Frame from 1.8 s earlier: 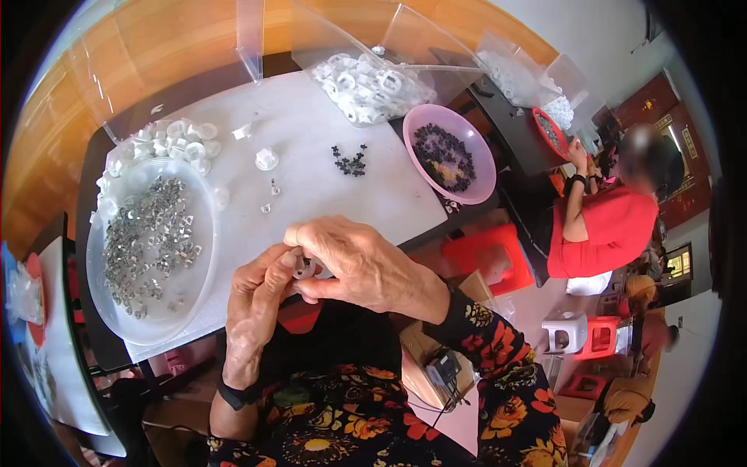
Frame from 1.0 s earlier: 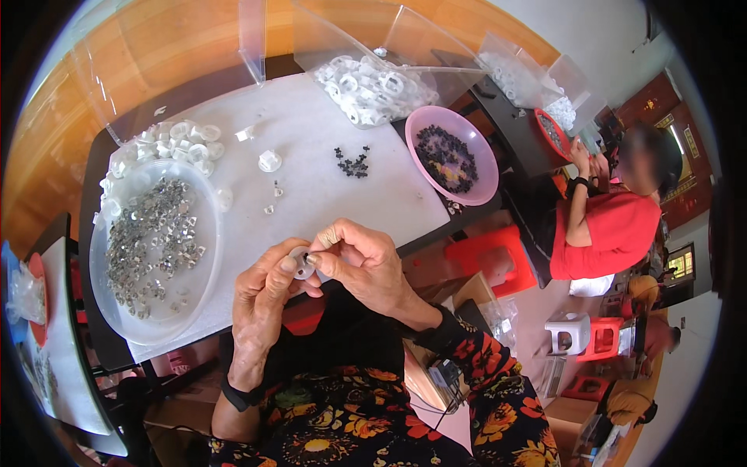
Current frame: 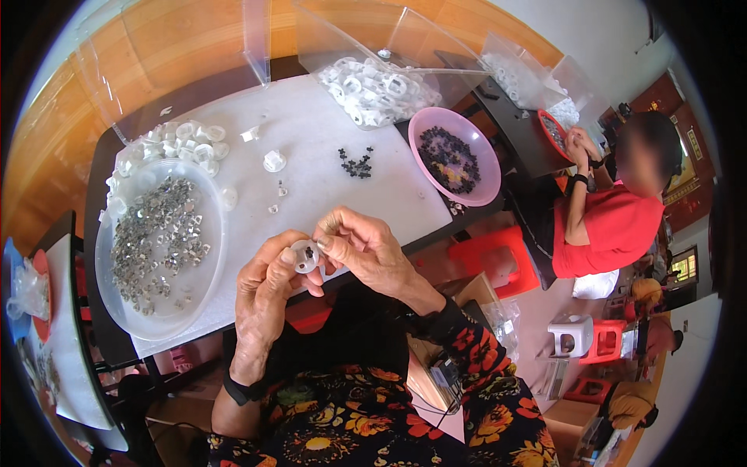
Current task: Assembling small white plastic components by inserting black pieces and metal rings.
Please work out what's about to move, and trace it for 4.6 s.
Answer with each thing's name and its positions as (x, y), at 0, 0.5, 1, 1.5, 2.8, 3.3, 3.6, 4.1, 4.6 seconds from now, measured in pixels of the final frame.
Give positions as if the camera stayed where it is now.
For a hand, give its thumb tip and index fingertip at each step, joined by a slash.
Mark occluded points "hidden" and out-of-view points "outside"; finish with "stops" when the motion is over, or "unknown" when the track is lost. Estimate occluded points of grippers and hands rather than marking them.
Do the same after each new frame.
left hand: (285, 250)/(311, 242) (300, 258)/(316, 242) (271, 244)/(304, 241) (295, 256)/(299, 252) (295, 257)/(302, 250) (299, 259)/(302, 247) (304, 263)/(306, 242) (284, 252)/(303, 243) (289, 256)/(303, 243)
right hand: (322, 241)/(322, 244) (315, 251)/(324, 248) (319, 241)/(320, 252) (318, 249)/(320, 250) (316, 256)/(313, 249) (315, 254)/(312, 247) (323, 247)/(318, 242) (310, 247)/(312, 247) (312, 249)/(314, 246)

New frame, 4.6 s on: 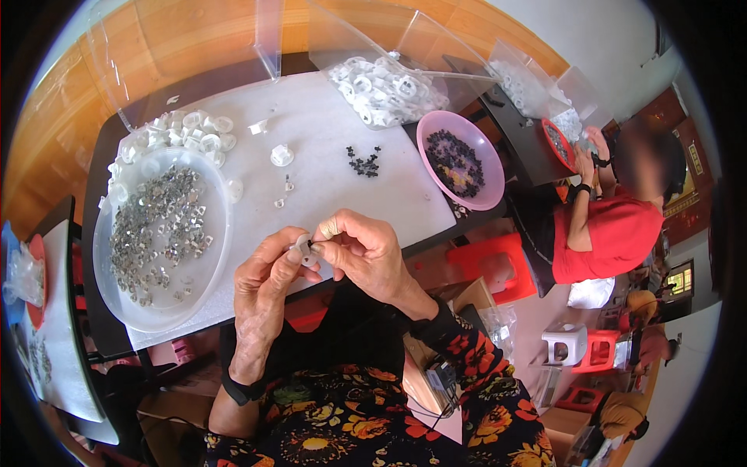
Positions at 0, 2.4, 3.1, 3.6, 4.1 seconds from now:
white plastic socket: (281, 154) (281, 154) (300, 208) (304, 235) (301, 240)
left hand: (295, 251)/(309, 239) (289, 243)/(307, 229) (276, 240)/(290, 218) (290, 247)/(290, 227) (286, 246)/(297, 230)
right hand: (318, 245)/(320, 242) (408, 44)/(414, 57) (302, 208)/(306, 202) (316, 230)/(320, 231) (317, 241)/(324, 243)

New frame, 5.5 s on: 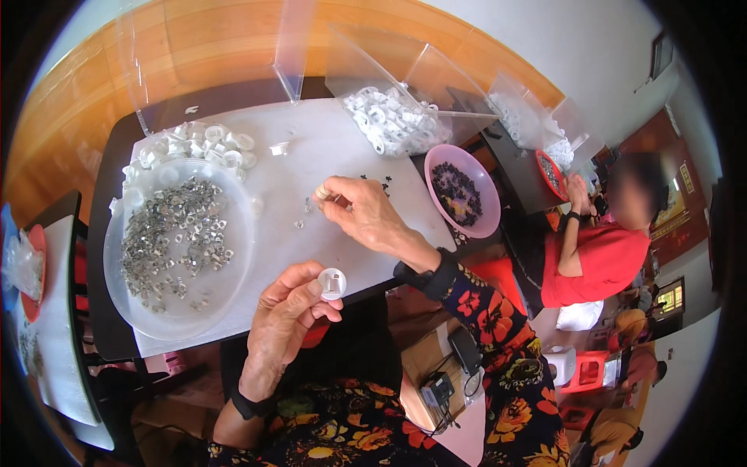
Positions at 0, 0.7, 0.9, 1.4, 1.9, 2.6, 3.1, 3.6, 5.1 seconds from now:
white plastic socket: (331, 284) (319, 271) (324, 277) (334, 291) (333, 285) (326, 286) (327, 281) (325, 275) (330, 279)
small metal ring: (308, 208) (324, 249) (323, 272) (329, 288) (328, 285) hidden hidden hidden hidden
left hand: (311, 283)/(326, 269) (293, 267)/(316, 257) (294, 266)/(320, 258) (306, 273)/(325, 277) (305, 276)/(324, 267) (298, 275)/(315, 261) (313, 283)/(323, 267) (298, 270)/(316, 258) (311, 277)/(325, 267)
right hand: (324, 204)/(321, 197) (331, 241)/(327, 241) (327, 268)/(323, 265) (331, 286)/(326, 277) (333, 276)/(329, 267) (335, 290)/(328, 275) (329, 285)/(332, 276) (339, 278)/(335, 268) (361, 180)/(366, 181)

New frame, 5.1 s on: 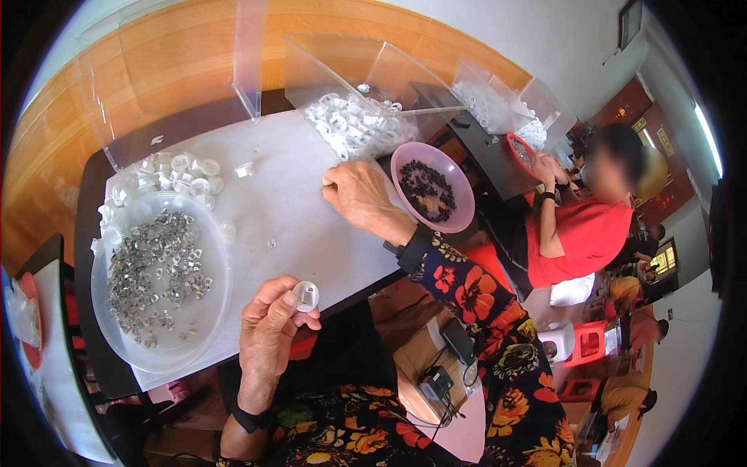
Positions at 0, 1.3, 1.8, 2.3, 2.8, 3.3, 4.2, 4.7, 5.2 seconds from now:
white plastic socket: (305, 295) (297, 293) (297, 286) (286, 290) (291, 292) (296, 289) (308, 293) (309, 293) (344, 153)
small black plastic piece: hidden hidden hidden (301, 259) (289, 282) (297, 286) (310, 291) hidden hidden
left hand: (287, 295)/(300, 283) (279, 292)/(291, 277) (275, 288)/(290, 269) (259, 286)/(277, 272) (267, 282)/(285, 270) (280, 285)/(296, 270) (290, 288)/(305, 273) (291, 286)/(306, 276) (283, 285)/(296, 265)
right hand: (327, 189)/(333, 189) (321, 233)/(315, 227) (321, 232)/(321, 228) (311, 257)/(313, 257) (304, 278)/(310, 275) (306, 285)/(317, 281) (318, 310)/(310, 275) (319, 309)/(318, 286) (338, 172)/(350, 149)

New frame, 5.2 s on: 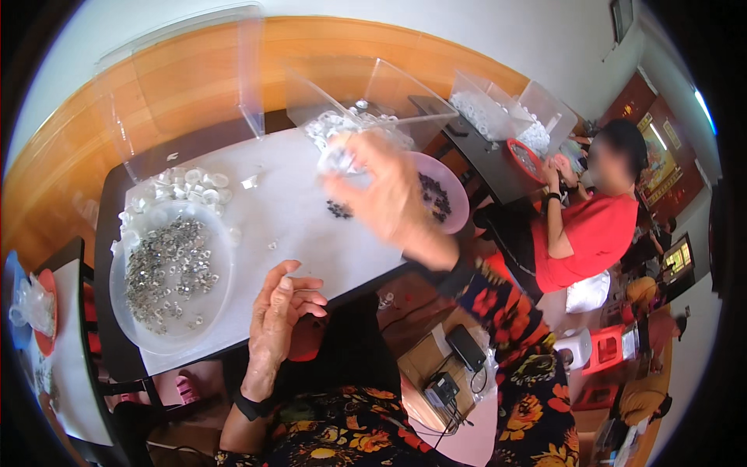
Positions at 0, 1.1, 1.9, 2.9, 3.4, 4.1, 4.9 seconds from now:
white plastic socket: (250, 181) (298, 227) (314, 281) (309, 289) (295, 293) (294, 283) (300, 286)
small metal ring: (273, 245) (273, 245) (273, 245) (273, 245) (286, 248) (307, 253) (299, 286)
left hand: (284, 278)/(300, 263) (286, 280)/(296, 263) (301, 285)/(307, 271) (296, 296)/(304, 281) (282, 297)/(291, 284) (277, 285)/(292, 276) (281, 287)/(295, 275)
right hand: (332, 176)/(342, 155) (303, 239)/(298, 223) (322, 274)/(316, 267) (320, 267)/(330, 278) (281, 245)/(283, 238) (318, 259)/(319, 254) (314, 293)/(308, 278)

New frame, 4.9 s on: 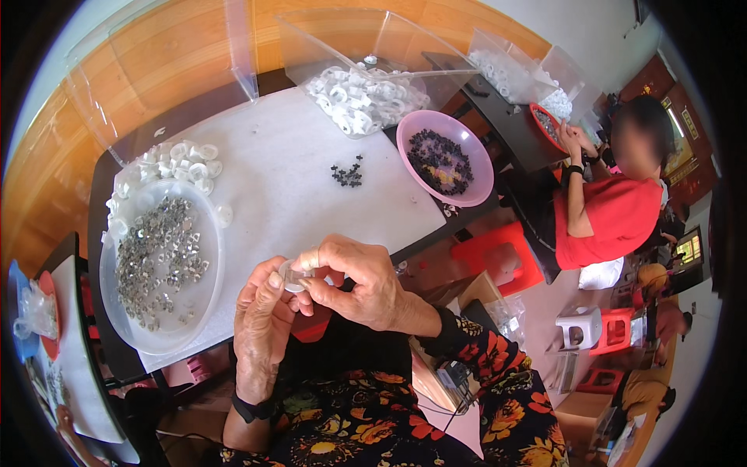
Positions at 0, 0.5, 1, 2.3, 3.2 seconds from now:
white plastic socket: (294, 276) (294, 276) (297, 270) (304, 276) (309, 277)
left hand: (272, 276)/(290, 260) (278, 283)/(291, 264) (286, 276)/(297, 258) (285, 277)/(302, 265) (296, 281)/(309, 267)
right hand: (312, 282)/(303, 266) (302, 282)/(303, 274) (309, 268)/(307, 267) (335, 231)/(331, 224) (362, 162)/(356, 154)

